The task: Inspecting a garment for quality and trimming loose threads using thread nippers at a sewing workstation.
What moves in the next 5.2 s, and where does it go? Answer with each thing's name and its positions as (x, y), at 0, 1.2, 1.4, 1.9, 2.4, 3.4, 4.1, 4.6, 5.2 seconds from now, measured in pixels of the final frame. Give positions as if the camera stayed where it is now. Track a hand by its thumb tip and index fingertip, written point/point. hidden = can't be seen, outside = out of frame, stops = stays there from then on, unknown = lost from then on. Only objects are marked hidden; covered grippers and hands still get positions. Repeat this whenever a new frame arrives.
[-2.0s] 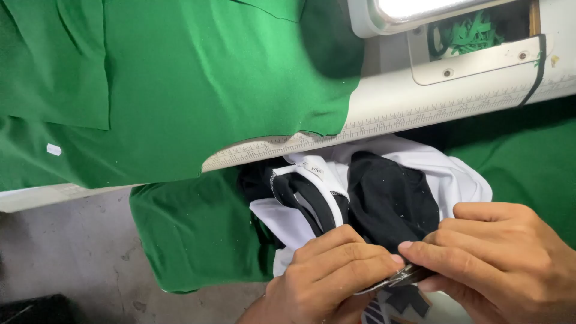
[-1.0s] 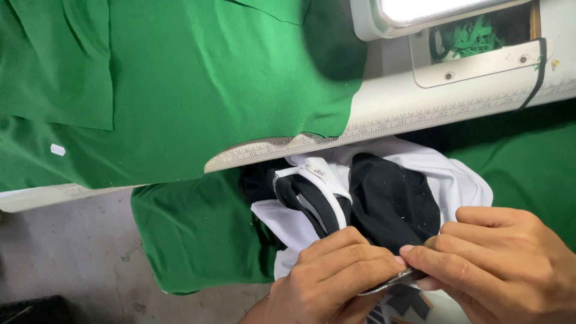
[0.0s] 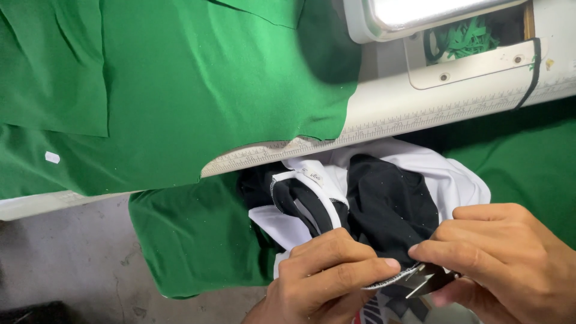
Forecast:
metal thread nippers: (430, 281) (416, 280) (415, 279) (423, 277) (412, 279) (414, 270) (415, 268) (471, 268) (427, 283)
left hand: (379, 271)/(393, 266) (383, 283)/(400, 275) (388, 279)/(398, 274) (381, 277)/(394, 269) (383, 277)/(396, 271) (391, 264)/(397, 258) (390, 264)/(398, 258) (363, 271)/(362, 262) (386, 284)/(398, 265)
right hand: (436, 295)/(413, 250) (422, 284)/(407, 250) (422, 288)/(403, 251) (427, 290)/(410, 247) (419, 286)/(403, 251) (415, 279)/(409, 247) (417, 277)/(408, 247) (429, 260)/(436, 257) (431, 292)/(409, 252)

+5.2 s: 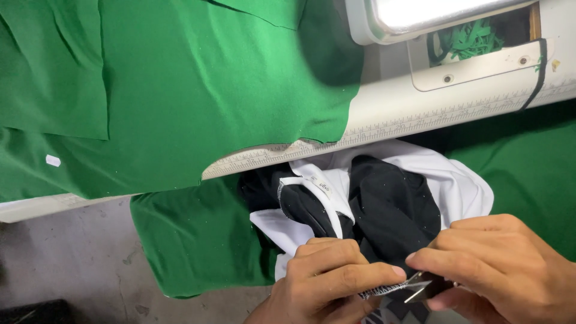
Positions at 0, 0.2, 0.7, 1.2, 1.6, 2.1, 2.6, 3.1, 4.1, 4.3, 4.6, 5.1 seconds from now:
metal thread nippers: (428, 287) (419, 284) (412, 282) (419, 274) (413, 270) (408, 270) (457, 284) (440, 274) (407, 279) (408, 276) (424, 275) (419, 302)
left hand: (387, 289)/(399, 270) (391, 289)/(400, 274) (392, 289)/(403, 272) (387, 281)/(392, 264) (388, 282)/(393, 262) (387, 280)/(395, 262) (372, 276)/(376, 259) (380, 272)/(383, 266) (385, 287)/(394, 274) (383, 288)/(397, 272) (377, 284)/(392, 274) (380, 284)/(398, 279)
right hand: (433, 297)/(410, 256) (426, 293)/(404, 257) (421, 284)/(407, 258) (424, 283)/(408, 252) (415, 276)/(406, 250) (413, 272)/(404, 249) (413, 281)/(416, 271) (444, 314)/(428, 245) (415, 284)/(400, 264) (420, 274)/(404, 265) (428, 284)/(410, 253) (423, 305)/(410, 280)

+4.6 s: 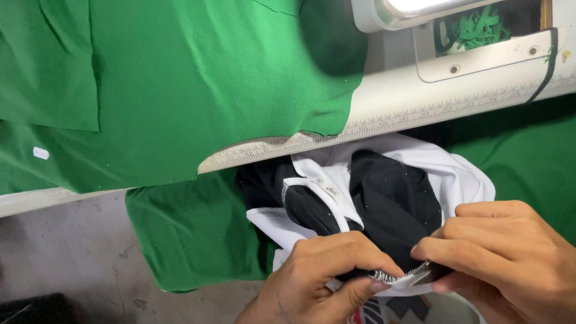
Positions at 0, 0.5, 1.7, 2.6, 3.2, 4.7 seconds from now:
metal thread nippers: (429, 272) (423, 299) (418, 300) (422, 278) (417, 278) (412, 266)
left hand: (382, 282)/(398, 271) (384, 282)/(404, 277) (384, 287)/(411, 290) (396, 279)/(405, 270) (396, 282)/(405, 270) (405, 278)/(410, 253)
right hand: (434, 282)/(415, 250) (428, 303)/(414, 277) (427, 303)/(418, 277) (429, 284)/(408, 252) (427, 281)/(406, 252) (426, 263)/(409, 242)

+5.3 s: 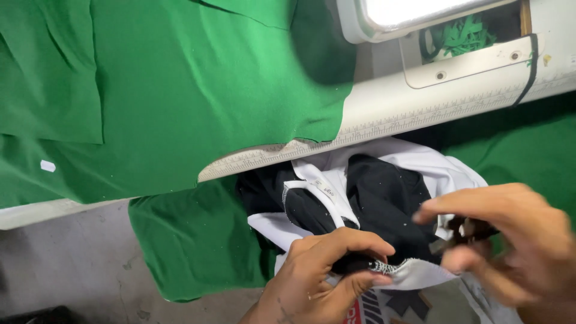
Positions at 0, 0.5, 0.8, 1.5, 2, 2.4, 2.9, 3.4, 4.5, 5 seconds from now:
black and white shirt: (366, 208) (379, 201) (383, 198) (386, 194) (394, 190) (379, 199) (388, 201) (391, 188) (381, 189) (378, 193)
metal thread nippers: (464, 234) (449, 283) (440, 288) (475, 240) (429, 243) (423, 255) (464, 240) (473, 214) (486, 244) (489, 248)
left hand: (385, 277)/(388, 249) (366, 245)/(346, 214) (363, 232)/(362, 239) (293, 215)/(296, 220) (371, 235)/(362, 230) (269, 212)/(279, 221) (403, 284)/(395, 211) (410, 232)/(405, 226) (432, 241)/(422, 242) (415, 248)/(414, 252)
right hand: (445, 263)/(430, 208) (393, 264)/(403, 264) (399, 267)/(392, 250) (423, 245)/(429, 243) (395, 268)/(387, 239) (387, 277)/(403, 232) (431, 269)/(446, 263) (448, 221)/(442, 230) (444, 246)/(442, 252) (444, 247)/(441, 252)

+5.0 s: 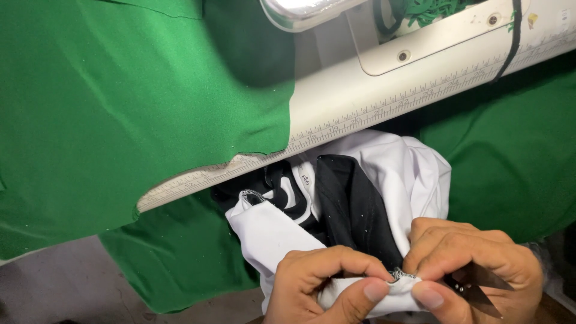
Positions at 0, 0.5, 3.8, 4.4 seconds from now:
black and white shirt: (340, 216) (339, 213) (425, 244) (376, 220)
metal thread nippers: (470, 283) (460, 304) hidden hidden
left hand: (385, 284)/(386, 283) (383, 266)/(390, 268) (259, 241)/(277, 221) (319, 212)/(337, 207)
right hand: (417, 286)/(415, 285) (433, 320)/(434, 309) unknown

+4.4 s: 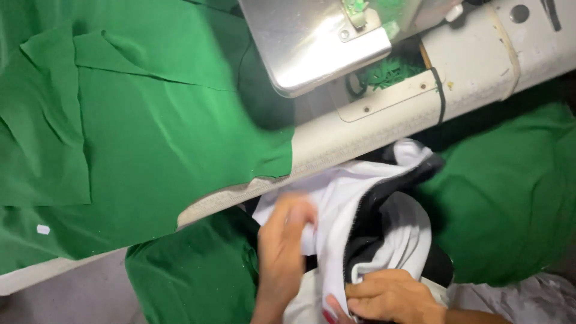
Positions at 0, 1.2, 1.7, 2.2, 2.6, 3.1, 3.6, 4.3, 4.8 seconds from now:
black and white shirt: (356, 225) (349, 230) (376, 245) (337, 227) (335, 226) (334, 219) stops
metal thread nippers: hidden (462, 245) (452, 259) (441, 275) (403, 245) (401, 292) (381, 279) (382, 283) (384, 284)
left hand: (310, 212)/(325, 214) (288, 271)/(299, 268) (320, 238)/(321, 242) (332, 263)/(349, 270) (345, 265)/(347, 270) (333, 254)/(348, 256) (332, 253)/(348, 255) (330, 256)/(348, 256) (333, 258)/(350, 253)
right hand: (327, 310)/(340, 313) (430, 255)/(432, 246) (478, 243)/(469, 237) (421, 282)/(404, 251) (365, 250)/(365, 244) (383, 300)/(386, 306) (365, 291)/(369, 300) (358, 291)/(376, 297) (363, 292)/(377, 301)

